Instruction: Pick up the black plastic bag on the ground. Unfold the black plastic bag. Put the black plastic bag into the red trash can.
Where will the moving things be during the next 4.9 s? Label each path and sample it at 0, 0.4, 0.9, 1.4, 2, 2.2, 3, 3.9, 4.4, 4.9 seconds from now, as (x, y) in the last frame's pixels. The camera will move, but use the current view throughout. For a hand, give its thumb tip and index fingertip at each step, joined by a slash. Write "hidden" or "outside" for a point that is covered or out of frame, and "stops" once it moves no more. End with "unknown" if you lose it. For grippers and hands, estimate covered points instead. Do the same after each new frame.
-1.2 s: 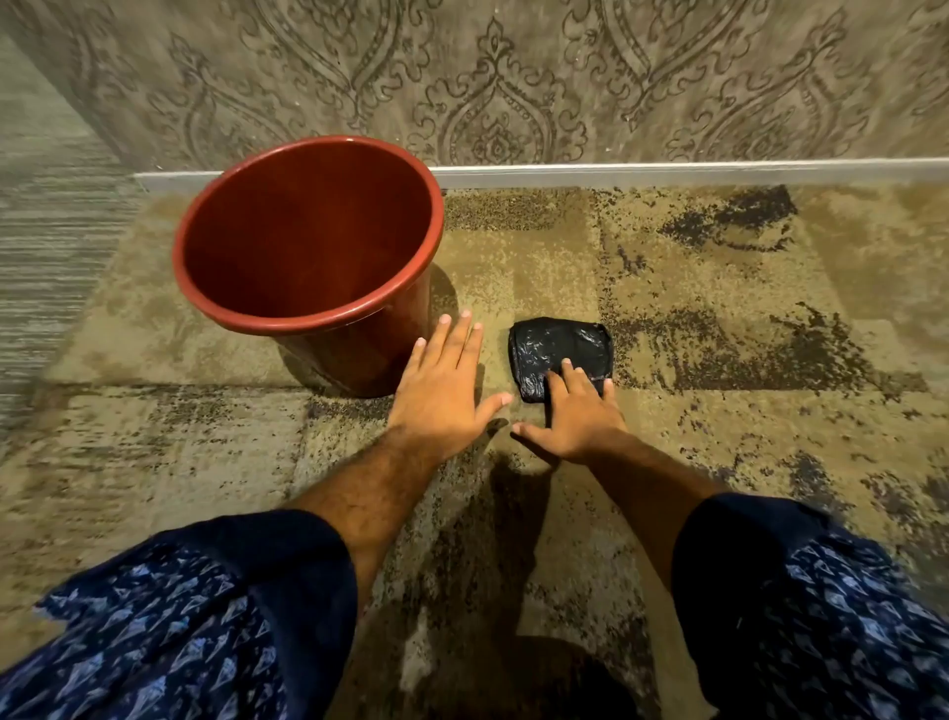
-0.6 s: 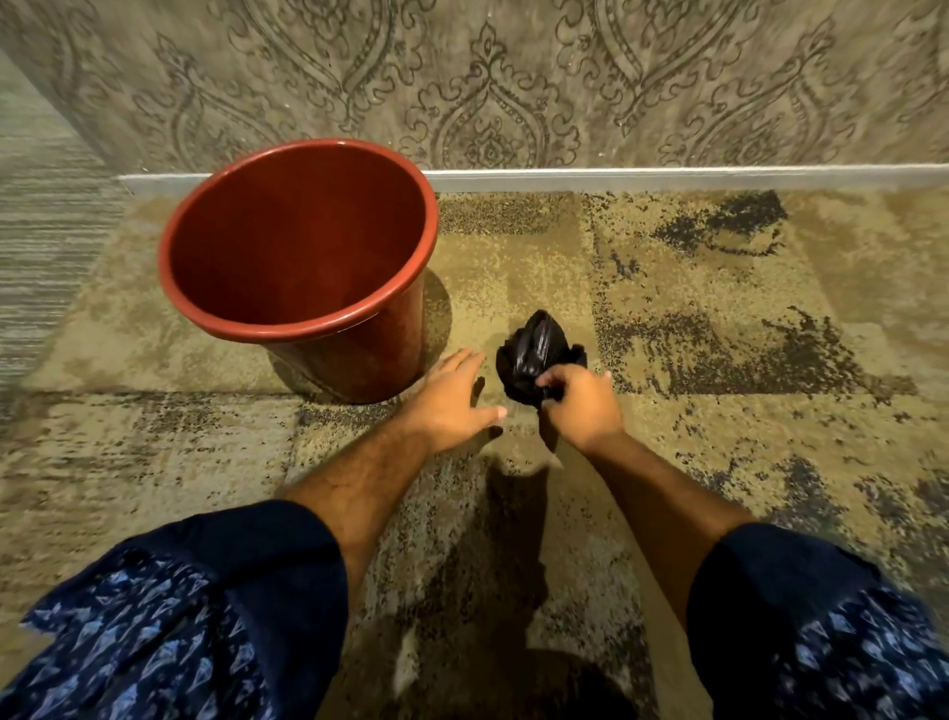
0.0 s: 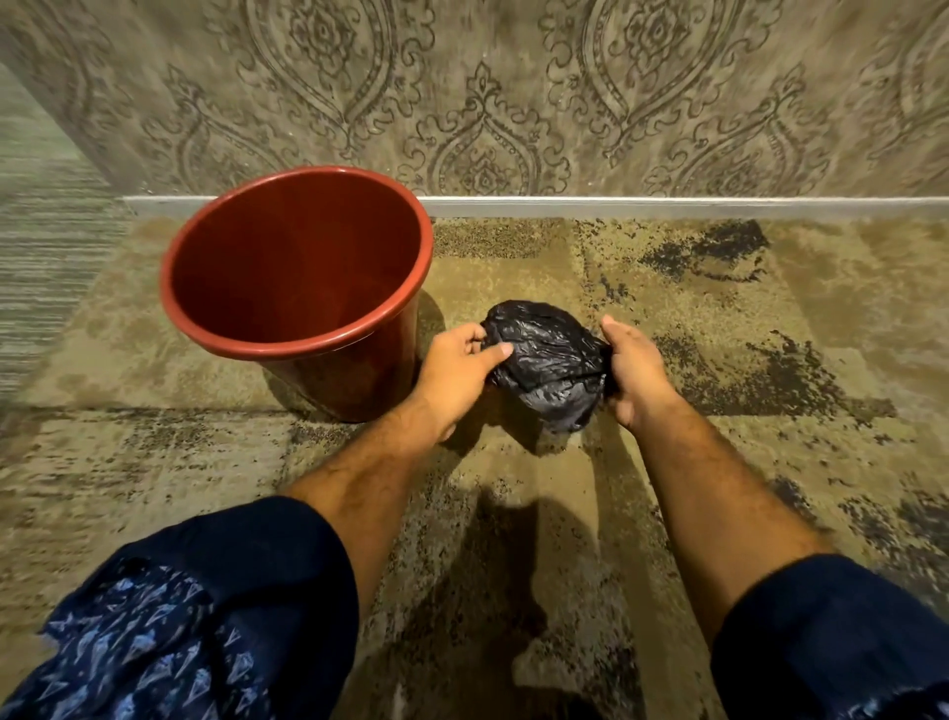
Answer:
black plastic bag: (546, 361) (524, 369) (585, 329) (540, 355) (589, 355) (613, 337) outside (294, 213) (320, 247) (326, 255)
left hand: (509, 350)/(503, 350) (526, 256)/(491, 297) (481, 294)/(470, 313) (520, 270)/(517, 284) (581, 300)/(545, 274) (556, 365)/(548, 328) outside (135, 150)/(141, 149) (185, 218)/(199, 208) (247, 211)/(199, 226)
right hand: (597, 323)/(588, 330) (553, 342)/(551, 334) (671, 315)/(657, 293) (572, 335)/(578, 307) (643, 249)/(631, 230) (650, 203)/(665, 167) outside (397, 138)/(403, 156) (416, 202)/(410, 183) (395, 196)/(400, 201)

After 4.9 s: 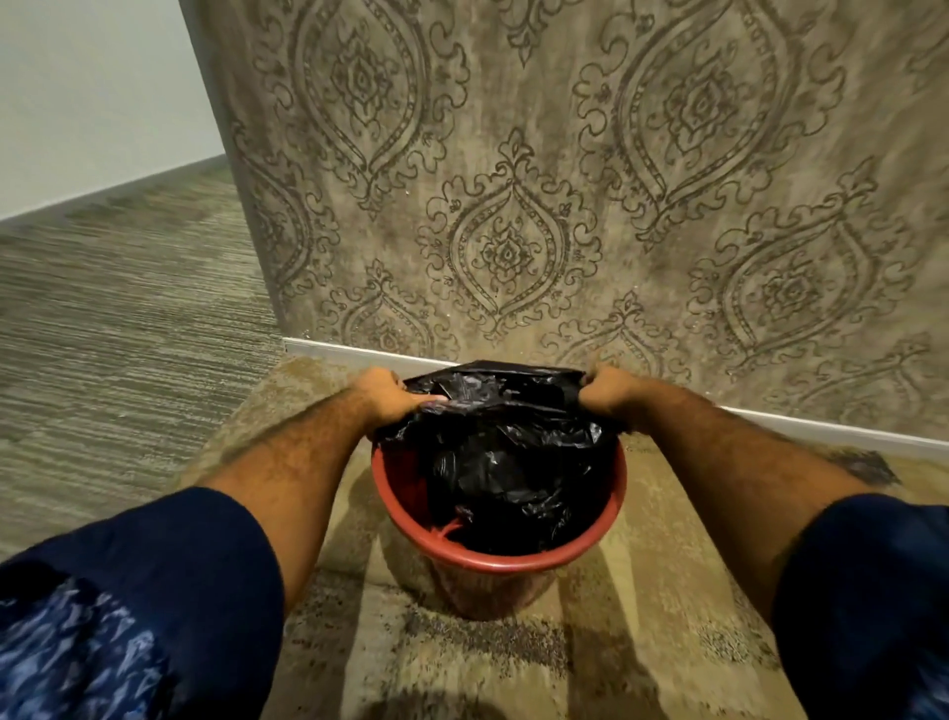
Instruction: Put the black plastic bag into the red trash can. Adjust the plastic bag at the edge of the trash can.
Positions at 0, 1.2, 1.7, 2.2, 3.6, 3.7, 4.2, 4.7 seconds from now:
black plastic bag: (504, 445) (514, 453) (519, 470) (508, 486) (516, 479) (515, 470) (483, 378) (470, 363)
red trash can: (494, 546) (494, 546) (494, 546) (494, 546) (515, 625) (510, 611) (473, 480) (465, 462)
left hand: (452, 400)/(406, 406) (416, 492)/(398, 419) (386, 526)/(394, 517) (361, 553)/(380, 547) (407, 468)/(421, 454) (394, 471)/(407, 456) (389, 553)/(393, 545) (397, 559)/(396, 538)
right hand: (583, 406)/(581, 407) (610, 519)/(624, 424) (622, 550)/(612, 540) (595, 598)/(579, 590) (584, 521)/(588, 493) (586, 513)/(586, 482) (537, 413)/(527, 400) (536, 362)/(526, 377)

